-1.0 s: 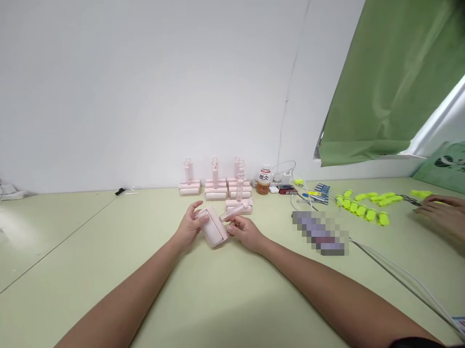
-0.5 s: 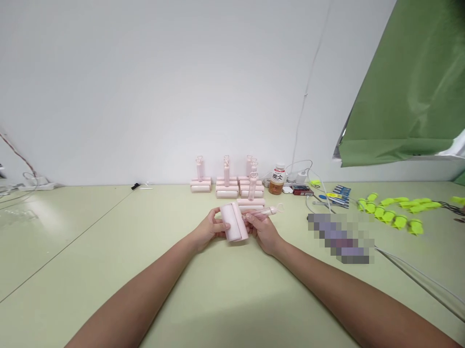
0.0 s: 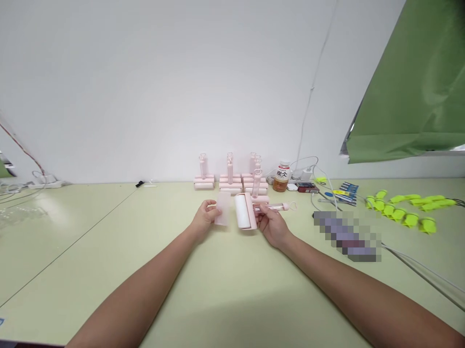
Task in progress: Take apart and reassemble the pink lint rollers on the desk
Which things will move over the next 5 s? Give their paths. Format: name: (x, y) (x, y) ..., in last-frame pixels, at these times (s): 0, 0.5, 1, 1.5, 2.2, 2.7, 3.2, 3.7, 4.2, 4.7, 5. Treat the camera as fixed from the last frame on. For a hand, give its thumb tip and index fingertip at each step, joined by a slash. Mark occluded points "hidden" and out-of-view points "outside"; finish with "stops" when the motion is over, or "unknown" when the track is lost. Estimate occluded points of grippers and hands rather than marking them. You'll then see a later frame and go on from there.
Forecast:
pink lint roller frame: (251, 212) (251, 222) (220, 239) (223, 227) (227, 222) stops
lint roller handle with heart loop: (272, 208) (267, 207) (238, 262) (220, 255) (221, 243) stops
white adhesive roll: (242, 212) (242, 225) (220, 232) (224, 220) (227, 214) stops
pink lint roller: (258, 198) (258, 198) (258, 198) (258, 198) (255, 200) (254, 200) (253, 204) (260, 194) (261, 194) (261, 214) (266, 246)
translucent roller cover: (255, 207) (255, 207) (255, 207) (255, 207) (254, 207) (252, 207) (253, 211) (259, 202) (262, 204) (261, 198) (254, 208)
left hand: (222, 210)/(216, 203) (216, 218)/(218, 209) (214, 216)/(214, 203) (210, 204)/(210, 207) (216, 210)/(216, 208) (216, 210)/(217, 208) (244, 198)/(240, 186) (260, 188)/(253, 190) (259, 183)/(255, 182) (257, 220)/(257, 212) (265, 264)/(275, 258)
right hand: (259, 204)/(255, 206) (255, 209)/(252, 215) (230, 248)/(223, 245) (232, 249)/(218, 239) (259, 210)/(258, 200) (259, 211)/(266, 195) (258, 213)/(262, 198) (260, 207)/(265, 194) (261, 204)/(258, 193) (262, 210)/(265, 191) (264, 212)/(258, 205)

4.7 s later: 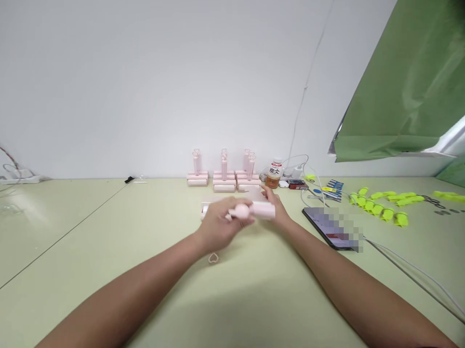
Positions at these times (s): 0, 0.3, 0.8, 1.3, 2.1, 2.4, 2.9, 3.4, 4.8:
pink lint roller frame: (204, 215) (204, 215) (204, 215) (224, 218) (222, 219) (222, 219) (223, 217) (220, 228) (221, 235)
lint roller handle with heart loop: (213, 256) (213, 256) (213, 256) (215, 242) (213, 241) (214, 242) (216, 239) (223, 254) (221, 271)
white adhesive roll: (206, 208) (206, 208) (206, 208) (224, 211) (222, 210) (222, 210) (221, 209) (216, 222) (214, 226)
pink lint roller: (256, 210) (259, 242) (256, 224) (255, 222) (251, 219) (250, 218) (249, 215) stops
translucent roller cover: (254, 194) (247, 204) stops
left hand: (252, 216)/(252, 209) (258, 259)/(268, 253) (256, 249)/(258, 245) (223, 215)/(220, 203) (218, 213)/(216, 202) (218, 213)/(216, 203) (219, 212)/(215, 200) (214, 229)/(217, 215) (221, 219)/(221, 217)
right hand: (255, 206)/(258, 188) (257, 209)/(252, 202) (262, 203)/(259, 196) (255, 199)/(255, 194) (258, 195)/(257, 197) (257, 196)/(256, 198) (261, 194)/(259, 198) (237, 221)/(236, 221) (238, 229)/(244, 222)

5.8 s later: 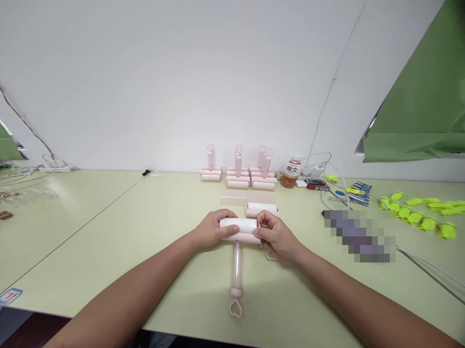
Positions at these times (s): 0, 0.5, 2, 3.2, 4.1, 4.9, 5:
pink lint roller frame: (239, 237) (238, 241) (235, 236) (229, 226) (234, 239) stops
lint roller handle with heart loop: (237, 275) (234, 280) (243, 235) (241, 234) (252, 246) stops
white adhesive roll: (239, 225) (240, 228) (231, 223) (220, 220) (224, 210) (237, 221) (237, 221)
left hand: (239, 228)/(238, 223) (243, 232)/(241, 232) (245, 220)/(240, 211) (225, 204)/(226, 202) (217, 195)/(210, 202) (230, 204)/(220, 210) (230, 204)/(220, 210)
right hand: (253, 231)/(261, 226) (253, 233)/(261, 226) (246, 243)/(244, 236) (247, 240)/(251, 246) (252, 235)/(251, 226) (252, 232)/(246, 222) (252, 232)/(246, 222)

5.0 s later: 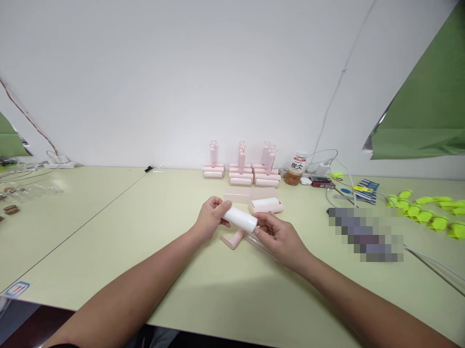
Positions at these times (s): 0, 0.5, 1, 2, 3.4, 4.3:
white adhesive roll: (240, 218) (243, 220) (238, 213) (266, 213) (258, 215) (214, 188)
round pink end cap: hidden hidden (263, 220) (252, 229) (233, 224) (233, 224)
left hand: (233, 201)/(223, 207) (234, 204)/(222, 209) (230, 198)/(219, 203) (252, 226)/(247, 222) (225, 209)/(230, 209) (215, 177)/(212, 176)
right hand: (255, 230)/(249, 220) (258, 230)/(251, 219) (265, 222)/(258, 209) (260, 217)/(246, 212) (261, 221)/(251, 214) (256, 217)/(251, 224)

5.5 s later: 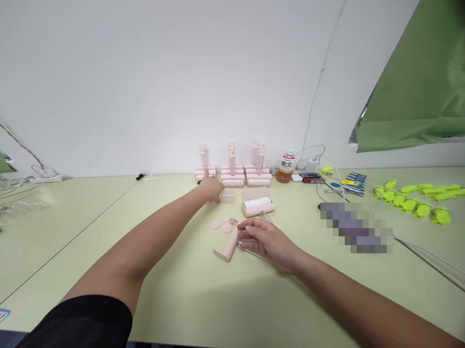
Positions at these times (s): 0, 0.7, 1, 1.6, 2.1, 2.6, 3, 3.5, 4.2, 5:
pink lint roller frame: (231, 245) (231, 245) (231, 245) (243, 243) (245, 240) (229, 240) (226, 235) (201, 198) (223, 200) (222, 205)
lint roller handle with heart loop: (254, 254) (254, 254) (254, 254) (252, 244) (260, 246) (245, 244) (242, 239) (230, 242) (203, 228) (203, 227)
round pink end cap: (226, 227) (227, 228) (225, 224) (223, 217) (220, 210) stops
left hand: (220, 204)/(222, 195) (228, 219)/(229, 221) (234, 239)/(232, 240) (234, 215)/(227, 221) (235, 234)/(225, 245) (238, 237)/(238, 237) (239, 235)/(232, 236) (207, 195)/(206, 197) (217, 197)/(217, 197) (215, 209)/(217, 206)
right hand: (244, 226)/(241, 228) (242, 229)/(241, 229) (243, 229)/(241, 228) (248, 231)/(247, 231) (264, 248)/(267, 251) (243, 248)/(248, 246) (240, 247)/(250, 251) (231, 250)/(234, 251) (202, 231)/(206, 229) (203, 232)/(207, 231)

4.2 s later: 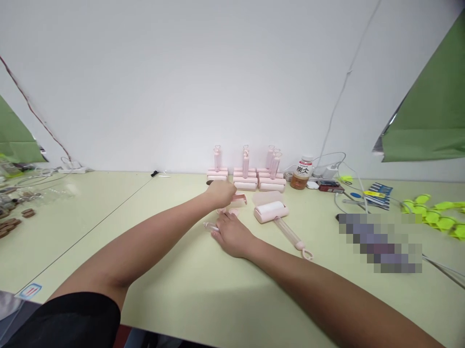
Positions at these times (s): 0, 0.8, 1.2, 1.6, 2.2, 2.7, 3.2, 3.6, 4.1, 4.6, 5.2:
lint roller handle with heart loop: (214, 228) (214, 227) (214, 225) (216, 233) (227, 235) (226, 235) (226, 234) (232, 226) stops
left hand: (228, 198)/(228, 199) (226, 210)/(228, 207) (208, 207)/(209, 209) (202, 225)/(203, 232) (219, 213)/(216, 218) (230, 200)/(245, 198) (228, 192)/(240, 191) (212, 196)/(216, 183) (216, 209)/(220, 188) (210, 209)/(219, 190) (215, 207)/(218, 190)
right hand: (213, 231)/(216, 229) (213, 231)/(217, 231) (214, 229)/(219, 231) (216, 235)/(220, 236) (228, 240)/(231, 243) (228, 240)/(233, 244) (229, 238)/(234, 243) (232, 229)/(236, 234) stops

